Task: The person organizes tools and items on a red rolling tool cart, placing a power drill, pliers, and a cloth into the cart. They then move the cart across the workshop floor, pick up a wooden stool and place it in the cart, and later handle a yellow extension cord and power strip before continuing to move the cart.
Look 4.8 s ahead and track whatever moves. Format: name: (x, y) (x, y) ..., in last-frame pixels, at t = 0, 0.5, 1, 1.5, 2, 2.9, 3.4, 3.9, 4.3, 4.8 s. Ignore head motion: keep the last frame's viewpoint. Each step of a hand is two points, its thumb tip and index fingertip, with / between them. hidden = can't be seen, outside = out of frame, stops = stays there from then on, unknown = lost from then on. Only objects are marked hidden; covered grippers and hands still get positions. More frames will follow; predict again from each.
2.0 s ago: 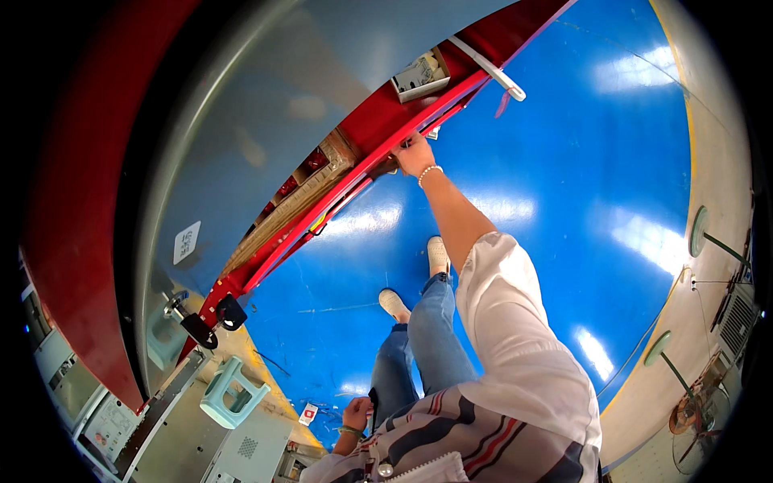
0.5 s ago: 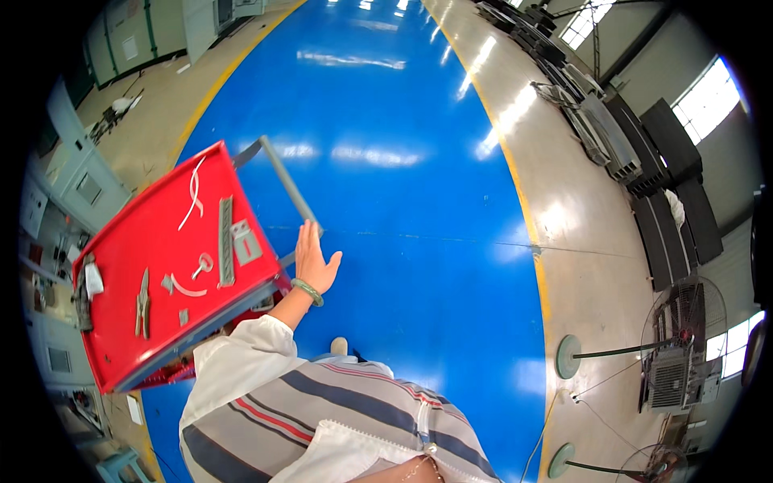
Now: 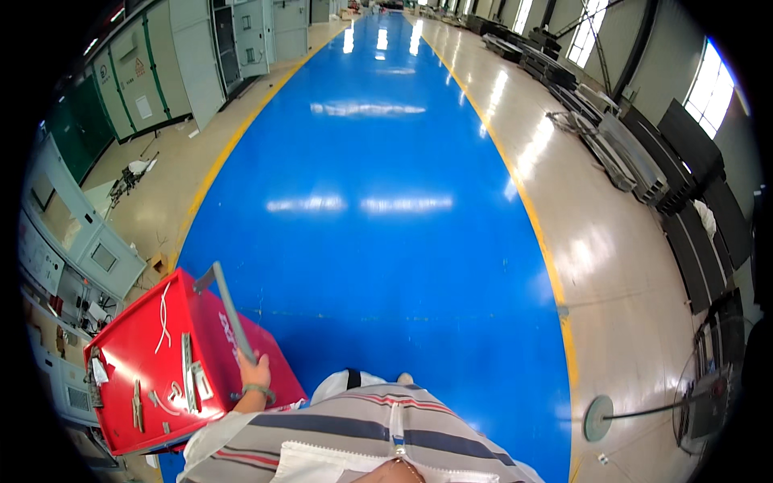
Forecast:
red rolling tool cart: (175, 362) (174, 370) (165, 366) (152, 362) (142, 354) (130, 369) (135, 369) (127, 362) (141, 380) (146, 383)
left hand: (262, 357)/(240, 345) (264, 365)/(245, 361) (258, 345)/(246, 344) (235, 310)/(227, 312) (193, 249)/(188, 260) (154, 282)/(149, 291) (151, 294)/(146, 304) (154, 316)/(152, 326) (214, 310)/(221, 315) (229, 291)/(238, 291)
right hand: (460, 434)/(464, 433) (359, 239)/(358, 240) (211, 256)/(207, 243) (185, 262)/(178, 256) (152, 248)/(149, 235) (120, 295)/(117, 289) (122, 312)/(115, 307) (129, 338)/(131, 342) (141, 355)/(139, 360) (141, 356)/(138, 362)

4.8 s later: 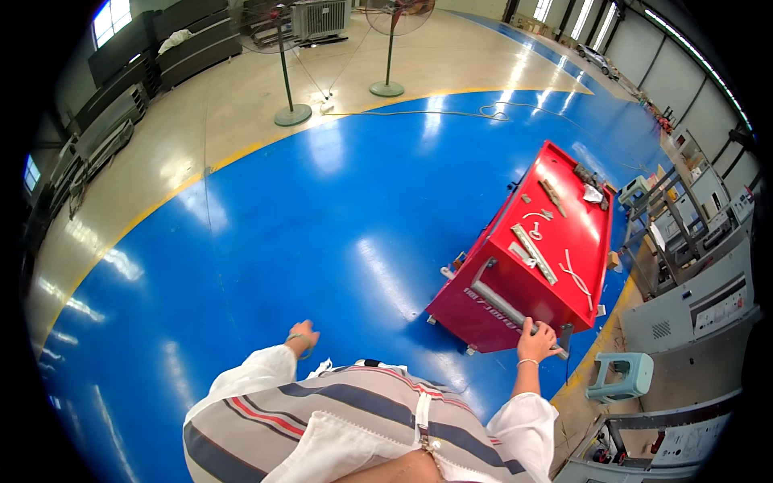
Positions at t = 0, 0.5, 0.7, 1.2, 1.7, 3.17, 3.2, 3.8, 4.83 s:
red rolling tool cart: (537, 251) (527, 249) (528, 252) (524, 261) (566, 259) stops
left hand: (318, 333)/(310, 324) (296, 330)/(292, 327) (264, 343)/(261, 345) (244, 300)/(242, 304) (256, 178)/(255, 181) (243, 153)/(243, 159) (243, 152)/(243, 158) (253, 139)/(253, 145) (256, 146)/(255, 151)
right hand: (528, 320)/(537, 324) (531, 316)/(533, 326) (531, 318)/(534, 329) (530, 339)/(542, 343) (382, 253)/(387, 255) (246, 36)/(247, 40) (242, 35)/(242, 39) (216, 35)/(218, 36) (240, 60)/(241, 64)

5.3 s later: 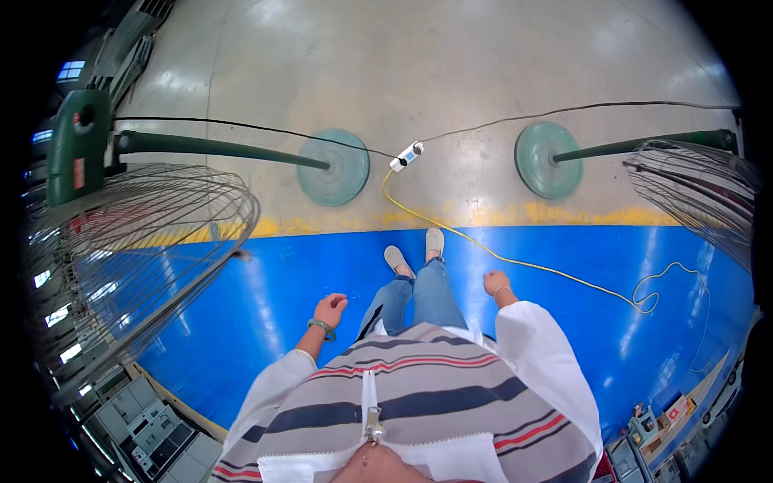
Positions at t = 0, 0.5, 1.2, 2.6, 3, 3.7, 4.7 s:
white power strip with yellow cord: (407, 156) (407, 156) (430, 186) (440, 193) (428, 194) (463, 206) (616, 360)
black fan plug and cord: (402, 161) (402, 161) (429, 187) (317, 122) (317, 122) (317, 122) hidden
gray fan plug and cord: (417, 150) (417, 150) (442, 170) (455, 160) (459, 144) hidden (622, 395)
left hand: (346, 301)/(344, 297) (395, 212)/(383, 208) (418, 208)/(411, 208) (424, 222)/(423, 221) (414, 217)/(409, 220) (439, 222)/(433, 222) (615, 397)/(609, 406)
right hand: (483, 274)/(485, 277) (426, 242)/(423, 244) (428, 208)/(436, 205) (448, 213)/(459, 212) (453, 196)/(463, 200) (468, 292)/(465, 295) (544, 350)/(544, 335)

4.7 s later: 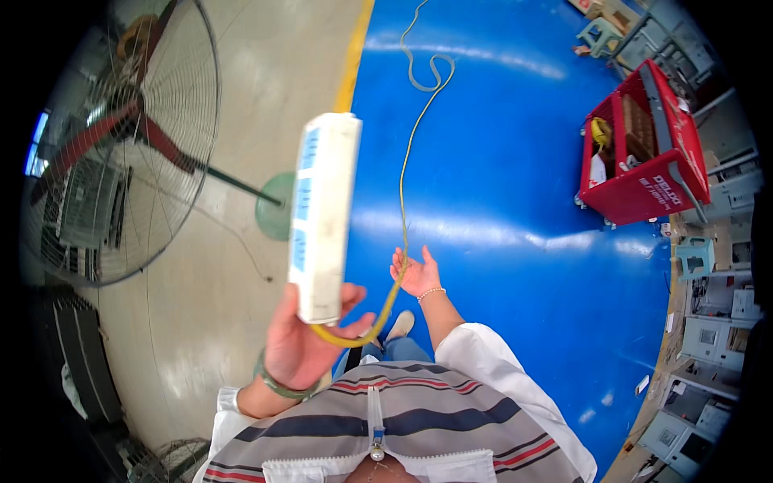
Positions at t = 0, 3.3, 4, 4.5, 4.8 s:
white power strip with yellow cord: (324, 217) outside outside outside outside
left hand: (285, 283)/(329, 269) outside outside outside outside

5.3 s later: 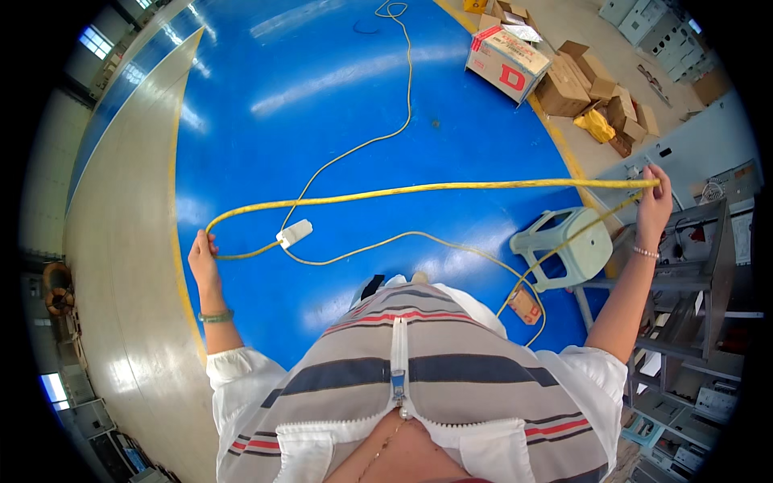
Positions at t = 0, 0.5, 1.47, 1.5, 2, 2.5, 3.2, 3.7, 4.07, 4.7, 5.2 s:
white power strip with yellow cord: (295, 233) (281, 137) outside outside outside outside outside (463, 28) (466, 31) hidden hidden
left hand: (201, 231)/(214, 238) (226, 150)/(237, 158) outside outside outside outside (450, 2)/(449, 5) (449, 1)/(448, 4) (458, 11)/(454, 14) (485, 50)/(482, 48) (500, 99)/(497, 98)
right hand: (647, 171)/(647, 168) (612, 55)/(615, 57) (588, 47)/(591, 51) (589, 49)/(591, 52) (593, 62)/(596, 66) (551, 36)/(553, 36) outside (518, 36)/(524, 38) (473, 80)/(471, 85) (387, 81)/(384, 83) (375, 136)/(373, 138)

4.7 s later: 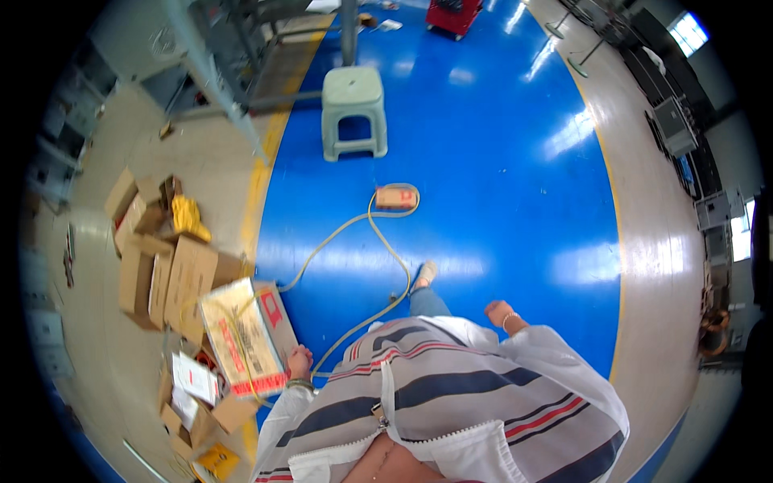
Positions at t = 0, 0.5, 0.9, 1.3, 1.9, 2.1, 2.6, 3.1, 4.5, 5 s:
red rolling tool cart: (453, 14) (453, 14) (453, 14) (453, 14) (453, 14) (453, 14) (453, 14) (453, 14) outside outside
left hand: (303, 346)/(306, 349) (352, 247)/(351, 252) (366, 166)/(366, 169) (463, 81)/(461, 84) (437, 81)/(433, 83) (453, 69)/(450, 70) (507, 23)/(506, 24) (494, 28)/(491, 29) outside outside
right hand: (488, 309)/(487, 312) (528, 230)/(527, 233) (526, 241)/(525, 244) (527, 205)/(523, 210) (541, 86)/(539, 85) (550, 84)/(548, 84) (560, 86)/(559, 88) (559, 40)/(559, 42) outside outside

